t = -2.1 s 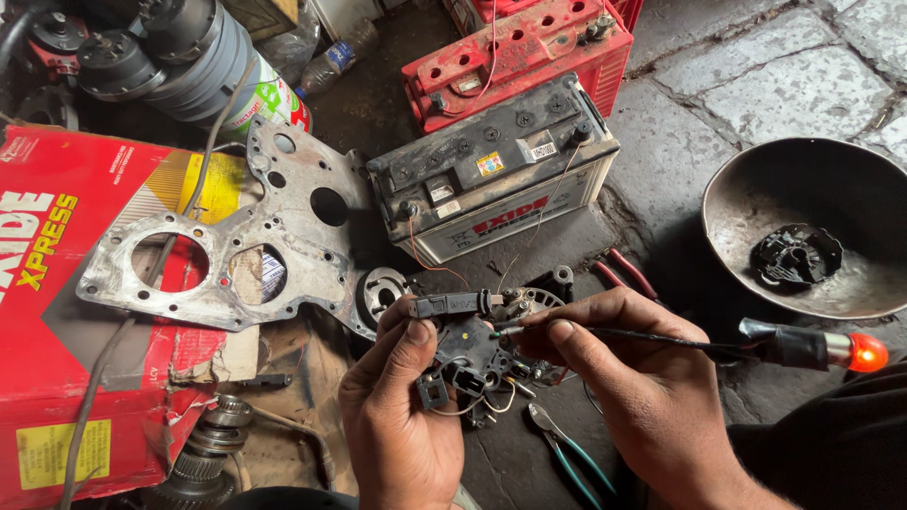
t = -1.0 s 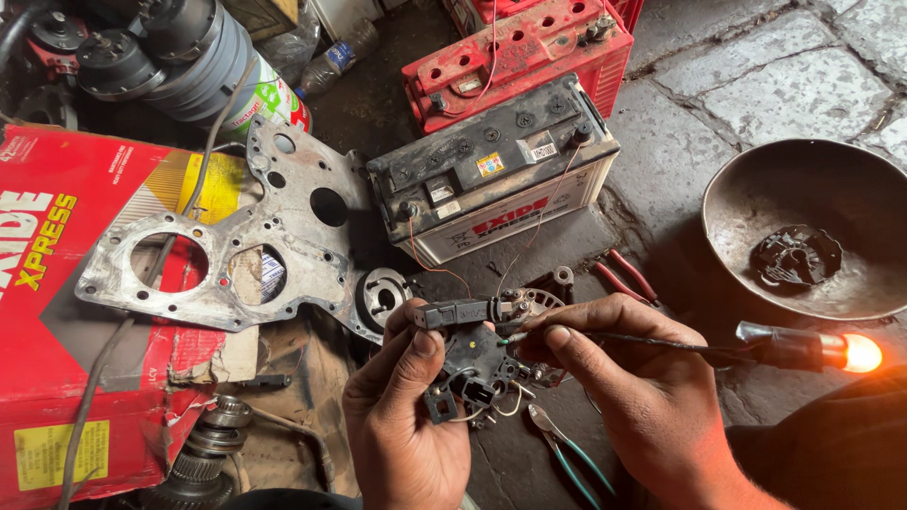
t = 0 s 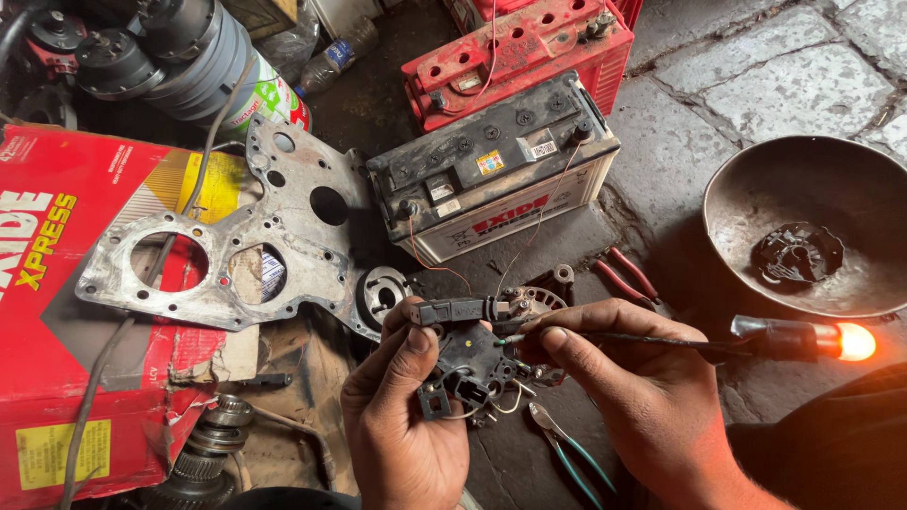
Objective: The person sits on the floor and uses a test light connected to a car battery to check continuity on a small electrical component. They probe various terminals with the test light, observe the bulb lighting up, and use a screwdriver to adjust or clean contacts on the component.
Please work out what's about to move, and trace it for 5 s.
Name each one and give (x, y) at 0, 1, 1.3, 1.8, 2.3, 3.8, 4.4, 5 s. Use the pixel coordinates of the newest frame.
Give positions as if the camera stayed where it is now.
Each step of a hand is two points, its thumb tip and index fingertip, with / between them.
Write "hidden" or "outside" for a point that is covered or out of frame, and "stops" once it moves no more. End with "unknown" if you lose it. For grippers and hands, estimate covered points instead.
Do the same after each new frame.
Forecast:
test light with orange bulb: (787, 340) (799, 416) (809, 442) (753, 376) (744, 441) (759, 482) (766, 480) (755, 441)
left hand: (418, 337)/(422, 312) (409, 330)/(426, 308) (400, 328)/(408, 305) (404, 332)/(417, 306) (409, 335)/(418, 312) (422, 336)/(432, 320) (434, 335)/(440, 322) (433, 334)/(438, 318)
right hand: (555, 339)/(539, 329) (561, 349)/(553, 342) (558, 363)/(552, 351) (541, 368)/(531, 364) (513, 400)/(516, 386) (514, 406)/(518, 384) (516, 408)/(517, 387) (513, 402)/(520, 402)

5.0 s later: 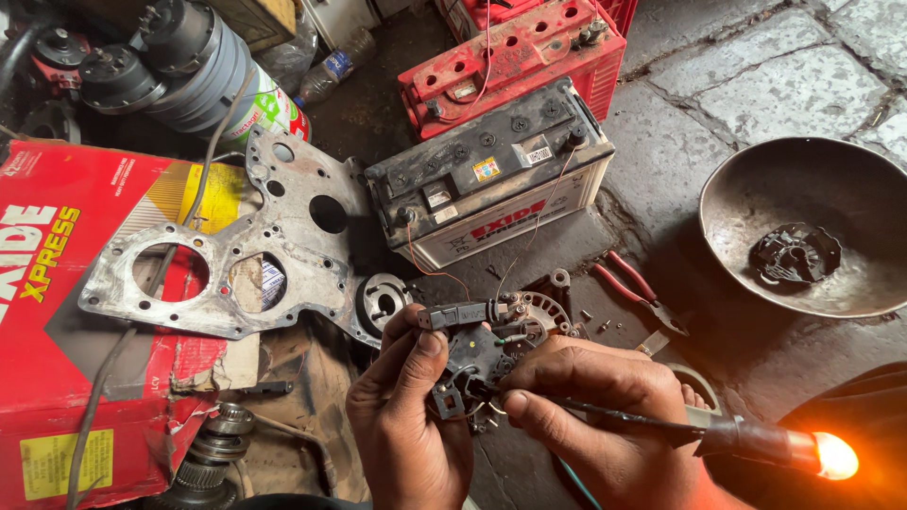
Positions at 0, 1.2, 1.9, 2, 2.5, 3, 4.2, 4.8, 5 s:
test light with orange bulb: (751, 442) (795, 323) (794, 323) (804, 331) (871, 312) (736, 364) (754, 371) (837, 380) (841, 379)
black voltage regulator with yellow dot: (469, 356) (480, 347) (546, 338) (547, 344) (629, 248) (646, 314) hidden (585, 376) (585, 376)
black voltage regulator with handwritten number: hidden hidden hidden hidden (524, 340) (524, 340) (521, 328) (588, 306) (585, 312)
thin orange battery lead wire: (428, 272) (418, 277) (433, 292) (433, 291) (444, 281) (447, 268) (435, 272) stops
left hand: (431, 339)/(436, 324) (438, 333)/(443, 312) (510, 333)/(518, 317) (512, 340)/(522, 325) (462, 329)/(465, 331) (489, 312)/(486, 309) (493, 329)/(478, 310) (505, 333)/(512, 311) (523, 335)/(533, 317)
right hand: (511, 406)/(518, 406) (576, 328)/(554, 309) (576, 331)/(570, 303) (579, 336)/(574, 306) (665, 257)/(666, 249) (648, 322)/(658, 334) (588, 336)/(566, 333) (641, 312)/(626, 309) (637, 315)/(621, 307)

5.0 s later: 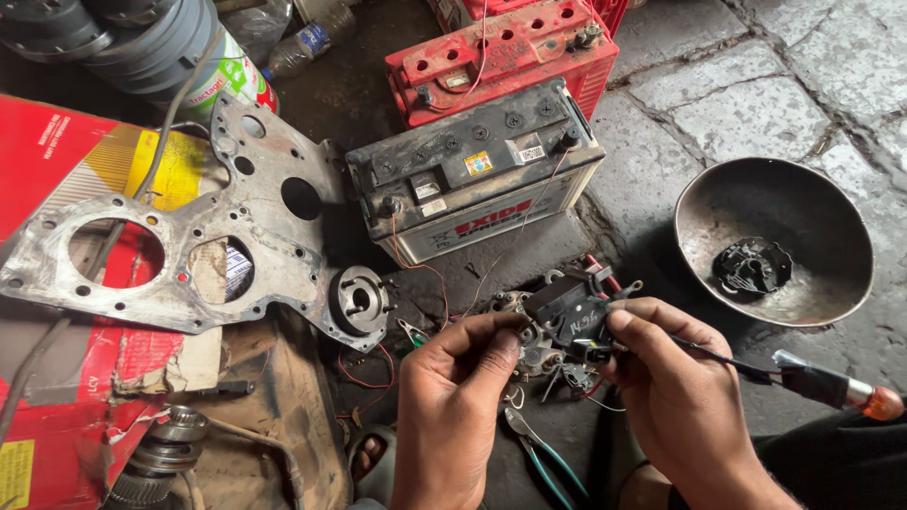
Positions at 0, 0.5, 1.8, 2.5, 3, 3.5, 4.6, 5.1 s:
test light with orange bulb: (815, 385) (787, 373) (734, 385) (829, 382) (778, 451) (772, 437) (785, 410) (803, 384)
black voltage regulator with handwritten number: (574, 315) (558, 326) (512, 337) (488, 313) (495, 314) (493, 318) (493, 322) (502, 328)
left hand: (516, 336)/(526, 318) (516, 345)/(530, 325) (500, 346)/(499, 320) (467, 322)/(473, 304) (476, 326)/(477, 299) (476, 328)/(471, 298) (469, 329)/(469, 300) (483, 339)/(484, 306)
right hand: (625, 319)/(608, 311) (608, 326)/(591, 323) (557, 348)/(543, 354) (595, 350)/(591, 328) (557, 369)/(562, 347) (555, 374)/(553, 352) (576, 359)/(565, 333) (614, 333)/(608, 319)

